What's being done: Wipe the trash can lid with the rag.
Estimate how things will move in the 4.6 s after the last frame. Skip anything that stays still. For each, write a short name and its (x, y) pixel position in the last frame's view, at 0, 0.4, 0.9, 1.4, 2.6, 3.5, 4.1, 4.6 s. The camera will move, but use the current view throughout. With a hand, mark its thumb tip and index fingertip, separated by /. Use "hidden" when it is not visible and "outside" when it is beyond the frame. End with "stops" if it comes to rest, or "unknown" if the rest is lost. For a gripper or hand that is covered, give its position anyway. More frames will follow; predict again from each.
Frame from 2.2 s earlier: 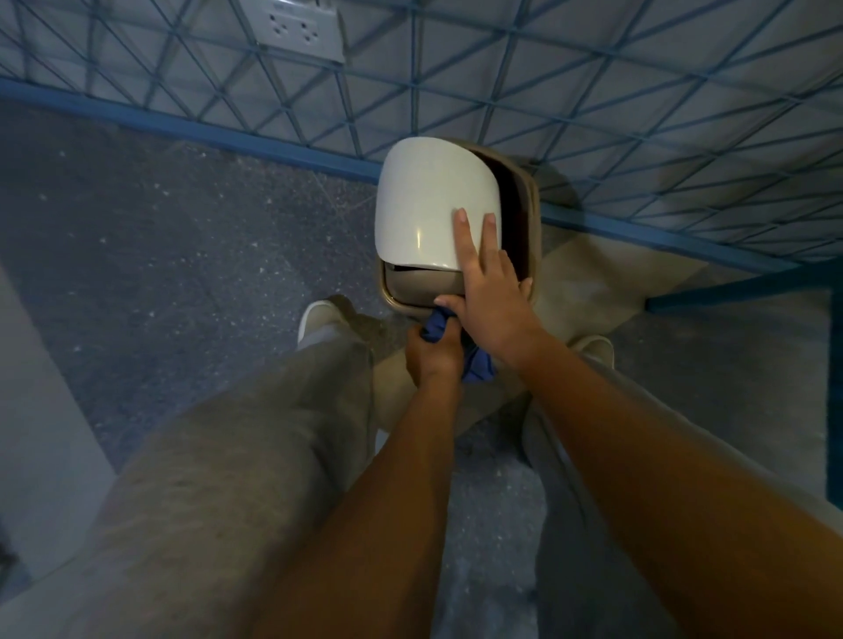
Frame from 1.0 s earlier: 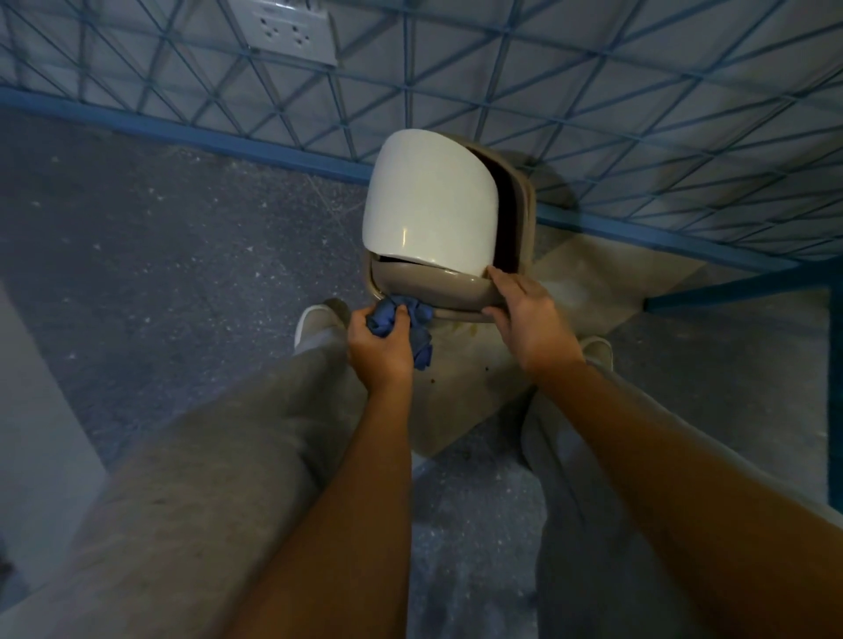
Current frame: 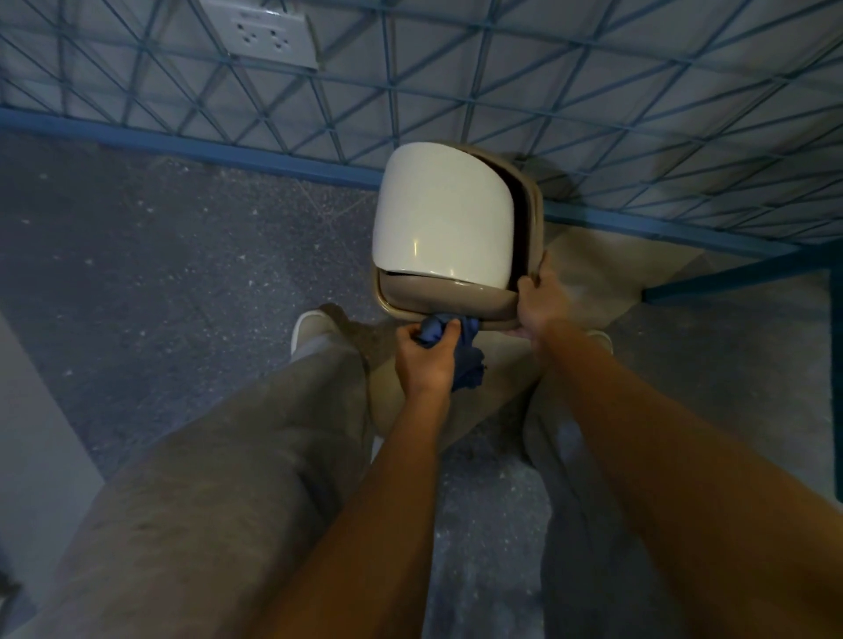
brown trash can with white swing lid: (456, 236) (456, 237) (455, 237) (455, 238) (461, 256) (461, 260) (468, 248) (491, 256)
blue rag: (454, 347) (416, 342) (446, 349) (400, 340) (398, 354) (448, 375) (391, 333) (421, 344)
left hand: (451, 323)/(428, 327) (410, 316)/(389, 322) (444, 326)/(425, 332) (391, 315)/(376, 320) (393, 333)/(385, 338) (441, 353)/(429, 358) (387, 312)/(384, 316) (423, 323)/(412, 339)
right hand: (519, 279)/(542, 251) (519, 279)/(544, 249) (523, 277)/(545, 247) (523, 275)/(545, 246) (532, 276)/(546, 247) (532, 283)/(549, 249) (537, 280)/(554, 251) (587, 226)/(612, 213)

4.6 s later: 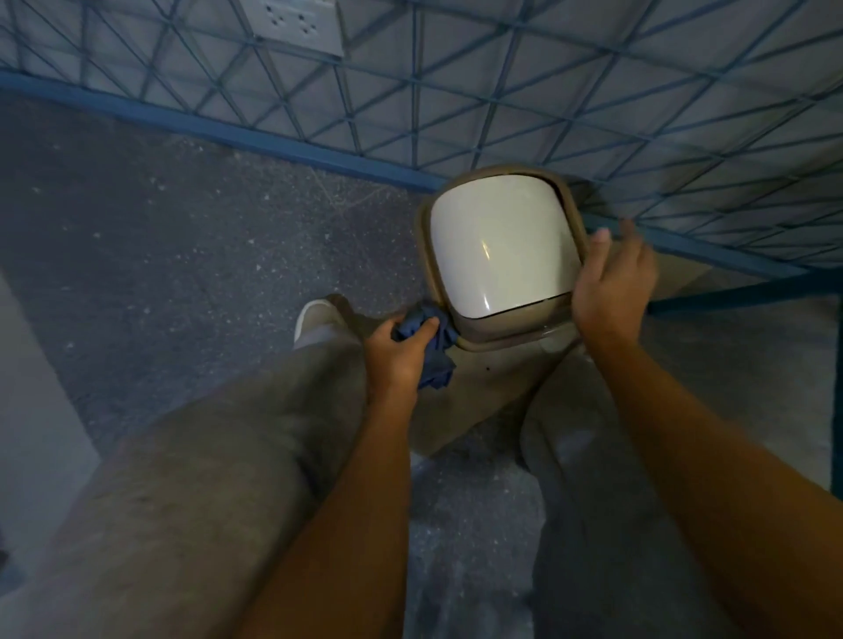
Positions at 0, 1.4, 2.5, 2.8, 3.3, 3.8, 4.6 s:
blue rag: (429, 340) (436, 284) (427, 274) (425, 271) (491, 369) (457, 346) (421, 266)
left hand: (432, 319)/(421, 334) (435, 257)/(425, 257) (426, 247)/(419, 257) (427, 250)/(419, 257) (494, 361)/(491, 362) (472, 338)/(458, 342) (435, 258)/(420, 258)
right hand: (605, 233)/(629, 221) (470, 263)/(468, 214) stops

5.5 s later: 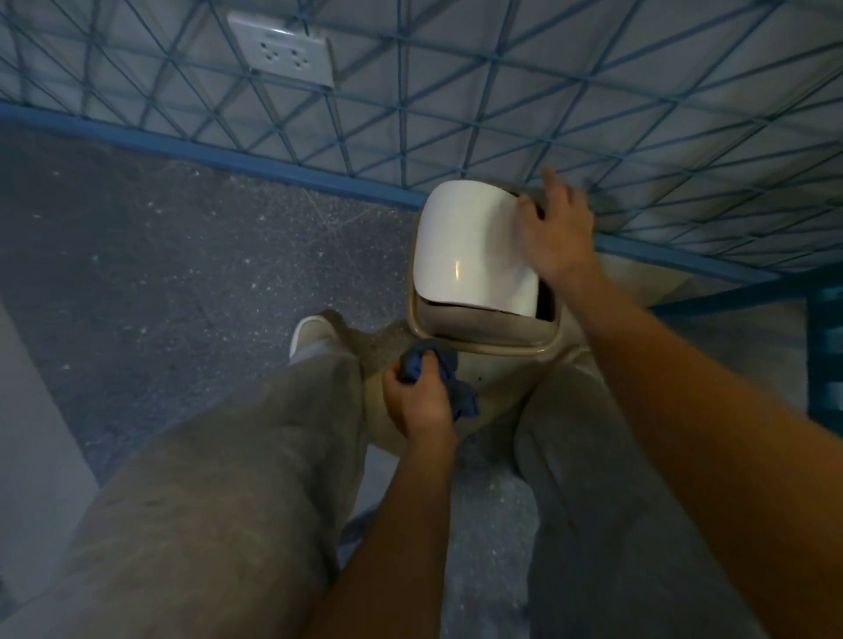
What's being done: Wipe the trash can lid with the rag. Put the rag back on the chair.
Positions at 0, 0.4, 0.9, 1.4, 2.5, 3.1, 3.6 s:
brown trash can with white swing lid: (483, 267) (492, 269) (494, 270) (487, 271) (547, 281) (547, 281) hidden
blue rag: (440, 377) (450, 359) (419, 301) (395, 243) outside outside outside
left hand: (429, 355)/(413, 362) (443, 333)/(427, 337) (416, 268)/(412, 270) (407, 225)/(387, 220) outside outside outside
right hand: (522, 195)/(546, 163) (529, 216)/(548, 194) (565, 248)/(581, 243) (548, 288)/(558, 285) outside outside outside

